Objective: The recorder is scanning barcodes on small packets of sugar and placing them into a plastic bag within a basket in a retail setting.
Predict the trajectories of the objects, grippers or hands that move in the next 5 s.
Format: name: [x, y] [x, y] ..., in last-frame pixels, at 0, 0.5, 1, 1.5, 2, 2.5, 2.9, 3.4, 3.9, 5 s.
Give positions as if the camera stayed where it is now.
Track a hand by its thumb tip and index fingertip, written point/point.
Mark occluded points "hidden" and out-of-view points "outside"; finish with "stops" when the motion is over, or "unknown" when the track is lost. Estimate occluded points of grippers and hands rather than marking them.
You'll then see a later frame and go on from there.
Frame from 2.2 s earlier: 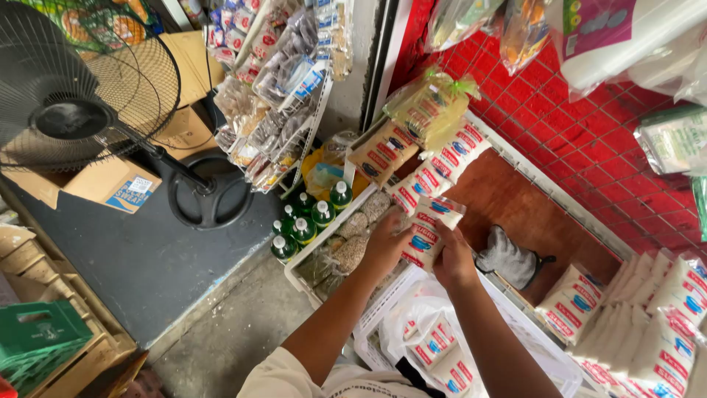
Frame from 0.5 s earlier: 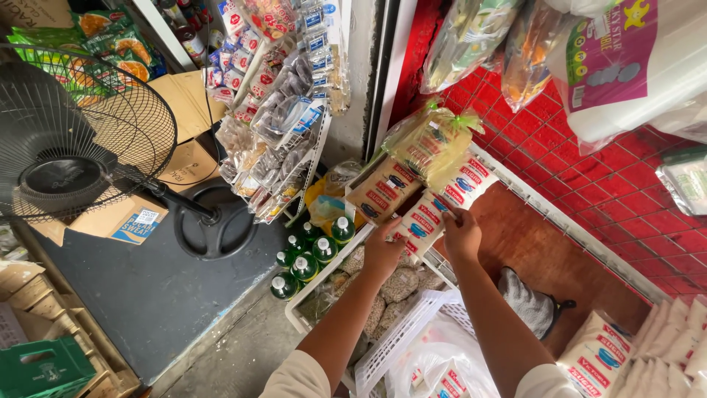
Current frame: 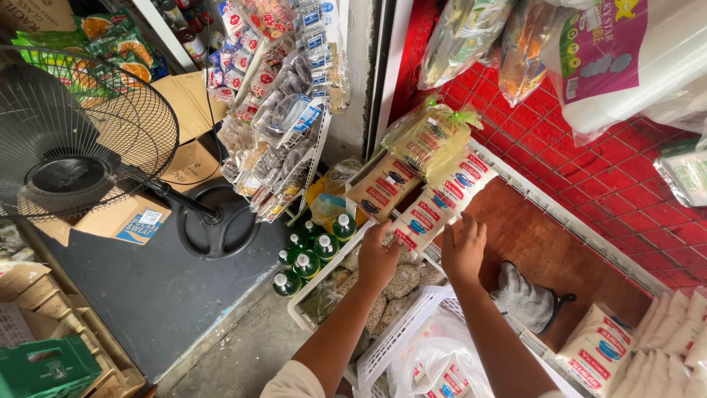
white sugar packet with red and blue label: hidden hidden hidden [433, 397] outside outside outside [431, 379] [420, 354] [426, 331]
gray and yellow cloth with black trim: [526, 298] [526, 298] [526, 298] [526, 298] [526, 298] [526, 298] [526, 298] [526, 298] [526, 298] [473, 287]
left hand: [399, 240]/[389, 221] [440, 355]/[439, 353] outside/[425, 386] outside outside/[415, 389] outside/[430, 392] outside/[441, 385] [416, 360]/[421, 354] [413, 345]/[424, 315] [406, 302]/[440, 312]
right hand: [448, 227]/[462, 214] [436, 366]/[440, 368] [441, 397]/[436, 376] [444, 388]/[433, 372] [440, 388]/[435, 382] outside/[436, 391] [457, 378]/[449, 358] [454, 363]/[442, 340] [437, 327]/[430, 315] [473, 307]/[476, 281]

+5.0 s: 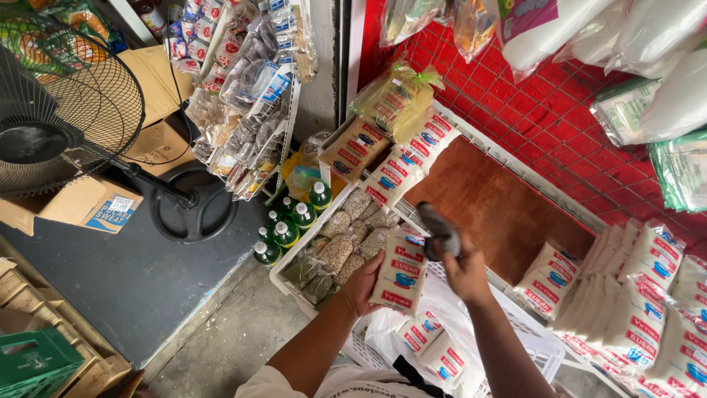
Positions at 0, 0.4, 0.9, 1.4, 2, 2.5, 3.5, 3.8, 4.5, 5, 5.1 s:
white sugar packet with red and blue label: [401, 272] [401, 283] [399, 244] [392, 250] [416, 267] [424, 272] [395, 265] [384, 265] [386, 248] [366, 258] [364, 258]
gray and yellow cloth with black trim: [440, 230] [398, 250] [385, 274] [394, 321] [438, 295] [445, 304] [430, 253] [410, 256] [422, 310] [430, 327] [426, 334]
left hand: [382, 249]/[412, 255] [386, 247]/[410, 245] [367, 236]/[400, 241] [382, 244]/[394, 228] [407, 260]/[417, 244] [416, 270]/[405, 234] [386, 245]/[416, 238] [385, 246]/[415, 236] [374, 233]/[406, 223] [352, 254]/[377, 246] [348, 256]/[375, 249]
right hand: [440, 243]/[441, 220] [390, 269]/[393, 227] [375, 306]/[370, 265] [391, 346]/[384, 319] [455, 283]/[435, 279] [435, 286]/[432, 279] [422, 262]/[440, 228] [389, 283]/[398, 243] [423, 307]/[419, 294] [410, 346]/[422, 313] [407, 360]/[418, 320]

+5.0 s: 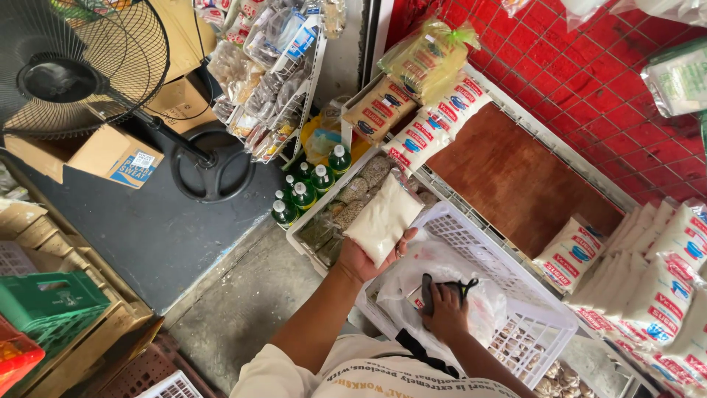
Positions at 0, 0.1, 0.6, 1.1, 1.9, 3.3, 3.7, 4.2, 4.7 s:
white sugar packet with red and blue label: [384, 219] [382, 219] [380, 219] [395, 214] [430, 156] [416, 127] [419, 133] [421, 139] [421, 139]
gray and yellow cloth with black trim: [442, 293] [437, 300] [432, 304] [433, 294] stops
left hand: [370, 214]/[396, 207] [365, 216]/[393, 210] [364, 217]/[389, 210] [385, 204]/[407, 202] [403, 168]/[406, 160] [397, 142]/[393, 128] [399, 140]/[392, 127] [436, 256]/[437, 254] [422, 320]/[425, 311]
right hand: [421, 310]/[435, 280] [416, 323]/[430, 286] [417, 331]/[423, 301] [447, 210]/[415, 218] [445, 137]/[425, 136] [432, 111]/[434, 110] [445, 118]/[447, 116] [452, 242]/[449, 249] [435, 312]/[433, 303]

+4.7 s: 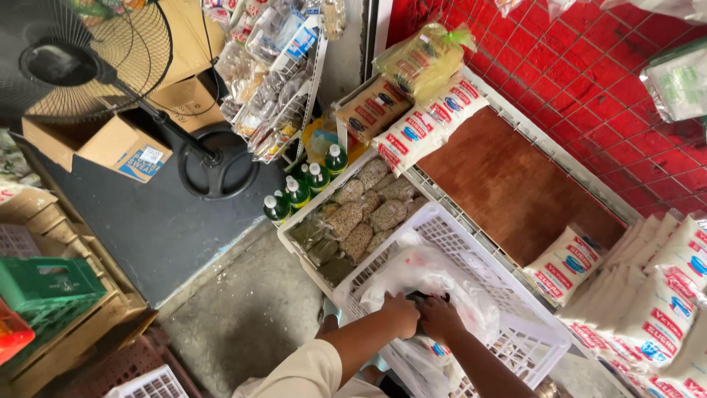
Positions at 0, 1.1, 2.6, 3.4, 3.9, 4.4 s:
white sugar packet with red and blue label: hidden hidden [415, 306] [424, 319] [406, 289] [398, 265]
gray and yellow cloth with black trim: [421, 303] [415, 306] [457, 320] [456, 323] [439, 291] [393, 220]
left hand: [406, 327]/[410, 318] [401, 346]/[399, 328] [400, 341]/[398, 327] [429, 294]/[427, 282] [402, 269]/[419, 268] [379, 223]/[410, 226]
right hand: [420, 320]/[419, 311] [412, 337]/[411, 310] [433, 341]/[431, 329] [448, 308]/[447, 299] [443, 267]/[436, 262] [385, 253]/[396, 214]

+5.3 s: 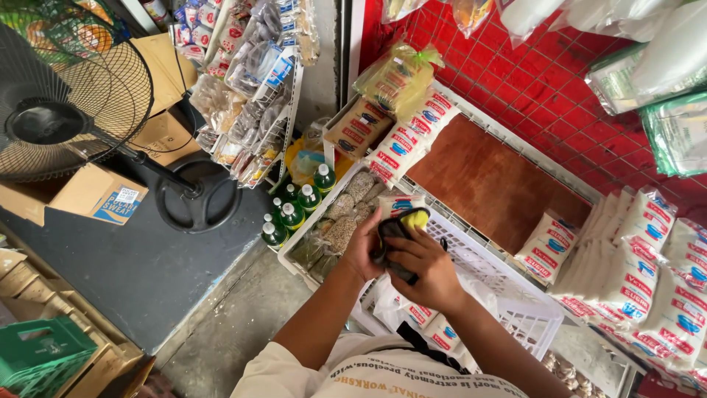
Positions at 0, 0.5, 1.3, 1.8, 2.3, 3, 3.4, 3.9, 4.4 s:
white sugar packet with red and blue label: [397, 221] [398, 227] [404, 230] [395, 220] [381, 231] [384, 208] [397, 226] [394, 244] [387, 246]
gray and yellow cloth with black trim: [403, 237] [432, 261] [433, 272] [401, 242] [400, 202] [391, 296] [456, 234] [405, 290] [414, 290]
left hand: [376, 208]/[405, 214] [383, 208]/[406, 209] [391, 224]/[377, 204] [368, 220]/[392, 212] [363, 211]/[393, 200] [355, 197]/[389, 187] [369, 205]/[406, 201] [359, 214]/[378, 206] [381, 224]/[388, 227]
right hand: [394, 275]/[391, 257] [436, 261]/[433, 259] [420, 247]/[418, 236] [388, 253]/[394, 225] [386, 227]/[389, 198] [388, 282]/[376, 254] [417, 243]/[409, 203] [408, 261]/[397, 244] [402, 252]/[392, 246]

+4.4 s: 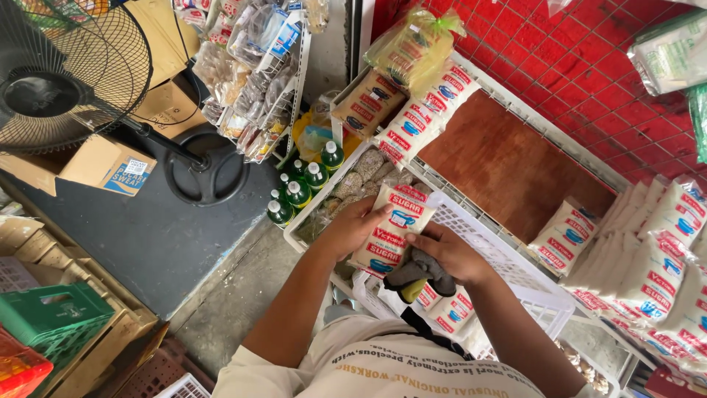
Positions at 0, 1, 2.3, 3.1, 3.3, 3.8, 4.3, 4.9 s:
white sugar packet with red and blue label: [393, 230] [408, 123] [403, 115] [403, 127] stops
white sugar packet with red and blue label: hidden hidden hidden hidden hidden [432, 293] [435, 296] [444, 306]
gray and yellow cloth with black trim: [420, 276] [423, 169] [412, 170] [450, 277] [453, 308] [477, 310] [479, 304] [474, 319]
left hand: [388, 207]/[395, 210] [388, 145]/[381, 128] [385, 128]/[374, 109] [419, 228]/[419, 224] [433, 281]/[433, 279] [415, 320]/[412, 304] [439, 329]/[430, 320] [444, 280]/[440, 288]
right hand: [409, 237]/[399, 229] [426, 129]/[420, 125] [412, 132]/[415, 130] [432, 246]/[429, 251] [431, 287]/[433, 286] [444, 321]/[436, 299] [451, 316]/[446, 309] [450, 301]/[443, 292]

